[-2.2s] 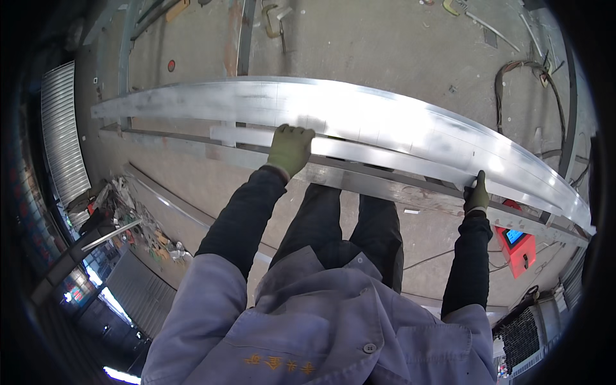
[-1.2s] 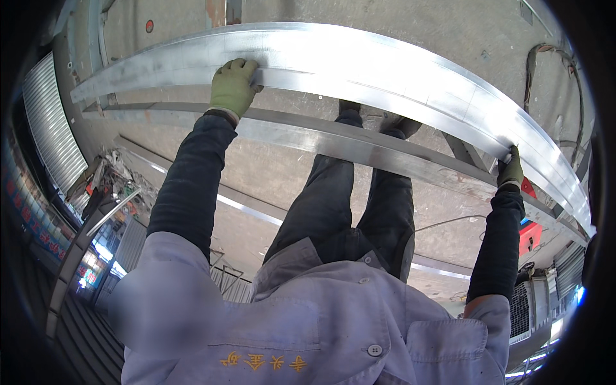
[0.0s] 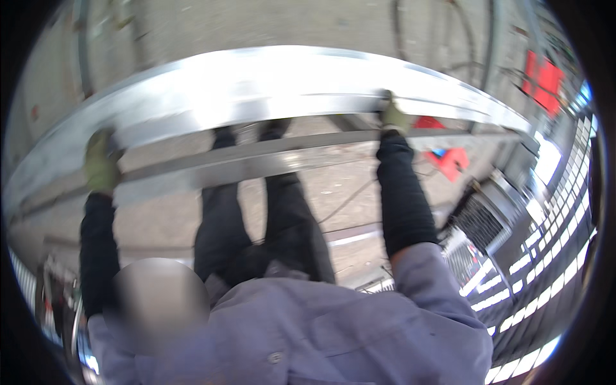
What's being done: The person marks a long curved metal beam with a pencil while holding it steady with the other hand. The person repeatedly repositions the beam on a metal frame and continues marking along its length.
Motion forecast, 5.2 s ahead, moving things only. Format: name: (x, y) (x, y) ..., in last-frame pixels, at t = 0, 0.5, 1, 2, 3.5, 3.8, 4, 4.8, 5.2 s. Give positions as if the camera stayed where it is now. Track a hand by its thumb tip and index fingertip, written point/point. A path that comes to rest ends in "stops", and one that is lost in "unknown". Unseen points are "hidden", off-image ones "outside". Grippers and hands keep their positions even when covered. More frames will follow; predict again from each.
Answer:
narrow silver metal tube: (327, 104) (355, 102) (356, 102) (327, 99) (288, 95) (281, 96) (280, 97) (279, 93) (279, 92)
yellow pencil: hidden hidden hidden (232, 79) (170, 92) (169, 100) (169, 102) (171, 96) (173, 93)
left hand: (116, 152)/(110, 129) (115, 147)/(108, 125) (114, 145)/(107, 124) (129, 145)/(120, 124) (132, 140)/(122, 125) stops
right hand: (393, 101)/(394, 86) (391, 89)/(386, 111) (389, 91)/(385, 111) (236, 83)/(233, 79) (154, 96)/(164, 103) (155, 109)/(164, 104) (158, 109)/(166, 107) (159, 102)/(169, 104) (162, 101)/(175, 101)

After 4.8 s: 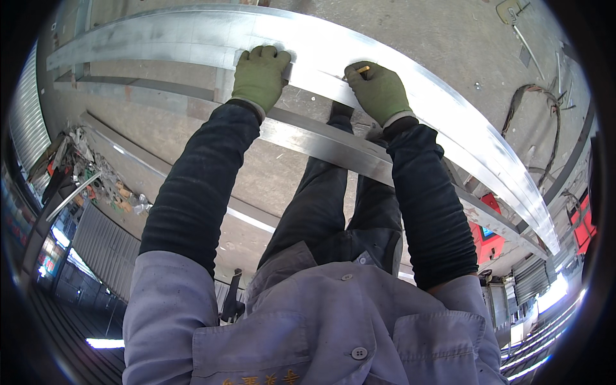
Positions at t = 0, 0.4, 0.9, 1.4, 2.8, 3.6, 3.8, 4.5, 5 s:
narrow silver metal tube: (443, 130) (442, 129) (452, 144) (456, 148) (466, 161) (461, 158) (462, 159) (457, 156) (457, 154)
yellow pencil: (360, 70) (361, 68) (394, 87) (420, 100) (456, 128) (494, 169) (498, 174) (500, 170) (510, 183)
left hand: (284, 79)/(283, 59) (283, 79)/(284, 58) (279, 79)/(282, 58) (277, 81)/(278, 57) (389, 106)/(363, 96) (389, 106)/(363, 98) (387, 104)/(361, 98) (377, 100)/(349, 80) (371, 96)/(340, 74)
right hand: (350, 68)/(349, 74) (351, 68)/(354, 75) (385, 86)/(386, 93) (414, 101)/(415, 108) (455, 134)/(451, 134) (493, 168)/(489, 169) (495, 171)/(492, 171) (498, 169)/(495, 169) (509, 181)/(505, 183)

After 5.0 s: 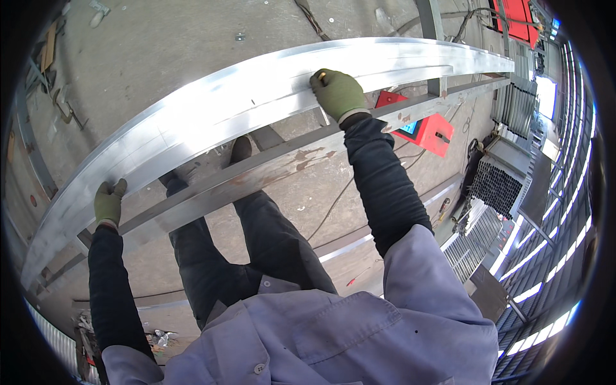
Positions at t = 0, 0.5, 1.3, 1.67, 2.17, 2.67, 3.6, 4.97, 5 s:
narrow silver metal tube: (265, 114) (266, 114) (268, 114) (268, 113) (269, 113) (264, 113) (334, 88) (468, 134) (470, 132)
yellow pencil: (321, 76) (356, 71) (371, 69) (375, 70) (378, 70) (393, 81) hidden hidden hidden
left hand: (123, 180)/(108, 183) (123, 181)/(109, 184) (123, 181)/(110, 184) (120, 180)/(111, 187) (122, 181)/(110, 185) (121, 181)/(112, 187) (144, 206)/(130, 189) (409, 167)/(401, 149) (414, 162)/(408, 143)
right hand: (313, 78)/(317, 82) (346, 70)/(349, 75) (361, 67)/(364, 72) (364, 68)/(365, 72) (366, 68)/(367, 73) (380, 74)/(374, 81) (300, 283)/(295, 281) (448, 129)/(438, 133) (450, 123)/(441, 128)

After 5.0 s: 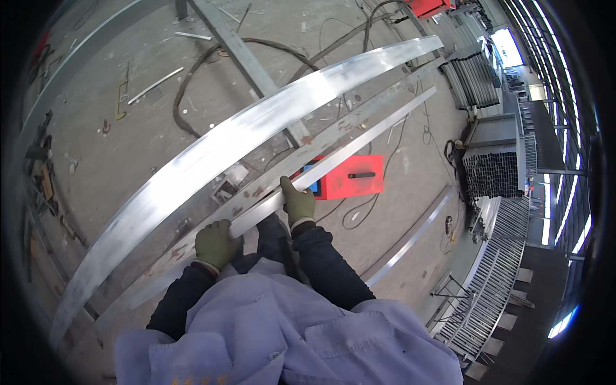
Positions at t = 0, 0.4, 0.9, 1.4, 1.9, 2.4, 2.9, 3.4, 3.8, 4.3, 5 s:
narrow silver metal tube: (321, 169) (331, 127) (299, 126) (290, 125) (280, 129) (270, 138) (268, 137) (268, 137) (276, 136) (284, 130) (283, 130)
left hand: (239, 237)/(228, 223) (217, 238)/(199, 221) (190, 221)/(175, 212) (192, 209)/(178, 199) (191, 210)/(178, 201) (177, 217)/(164, 210) (177, 215)/(165, 209) (179, 214)/(167, 209) (168, 229)/(156, 217) stops
right hand: (282, 178)/(291, 185) (311, 132)/(318, 142) (303, 109)/(313, 123) (299, 110)/(313, 118) (293, 113)/(308, 121) (305, 107)/(317, 122) (307, 104)/(318, 117) (308, 103)/(320, 117) (296, 112)/(311, 121) stops

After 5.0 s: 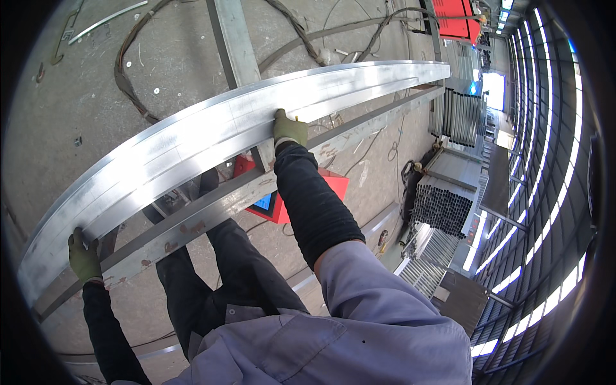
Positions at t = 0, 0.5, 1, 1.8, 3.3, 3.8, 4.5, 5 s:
narrow silver metal tube: (250, 137) (250, 138) (250, 138) (250, 138) (249, 138) (243, 141) (201, 163) (192, 168)
yellow pencil: (296, 118) (296, 120) (295, 120) (296, 120) (296, 120) (230, 139) (116, 186) (107, 202)
left hand: (91, 243)/(76, 228) (92, 244)/(77, 229) (91, 243)/(77, 228) (90, 243)/(76, 228) (92, 244)/(77, 228) (95, 247)/(81, 233) (102, 233)/(88, 227) (102, 234)/(90, 224)
right hand: (280, 112)/(296, 126) (280, 113)/(297, 125) (281, 112)/(295, 126) (281, 112)/(296, 126) (280, 112)/(296, 126) (288, 122)/(304, 125) (109, 189)/(115, 190) (102, 209)/(106, 204)

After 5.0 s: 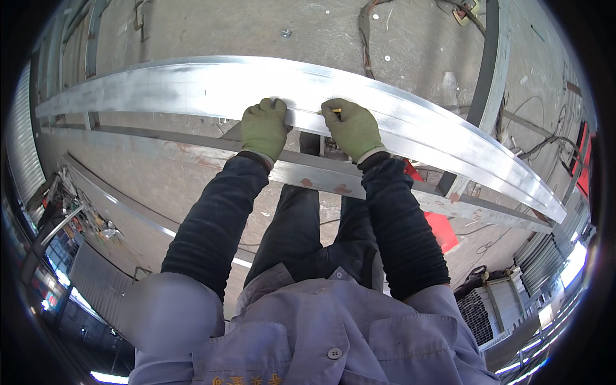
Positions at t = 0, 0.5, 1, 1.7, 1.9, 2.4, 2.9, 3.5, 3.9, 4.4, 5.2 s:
yellow pencil: (335, 110) (333, 103) (337, 99) (336, 97) (336, 97) (344, 97) (336, 106) (336, 110) (371, 118) (354, 110) (459, 146)
left hand: (284, 125)/(280, 106) (287, 126)/(278, 106) (287, 126)/(277, 107) (287, 125)/(277, 106) (287, 125)/(278, 106) (287, 126)/(278, 106) (284, 124)/(279, 107) (285, 124)/(279, 107) (284, 126)/(275, 107) (277, 126)/(269, 107) (266, 126)/(260, 103)
right hand: (327, 111)/(328, 109) (326, 103)/(330, 108) (330, 99)/(336, 105) (330, 98)/(338, 105) (330, 96)/(338, 103) (336, 94)/(340, 101) (328, 104)/(330, 109) (328, 108)/(332, 110) (364, 115)/(366, 119) (354, 113)/(359, 117) (456, 144)/(455, 149)

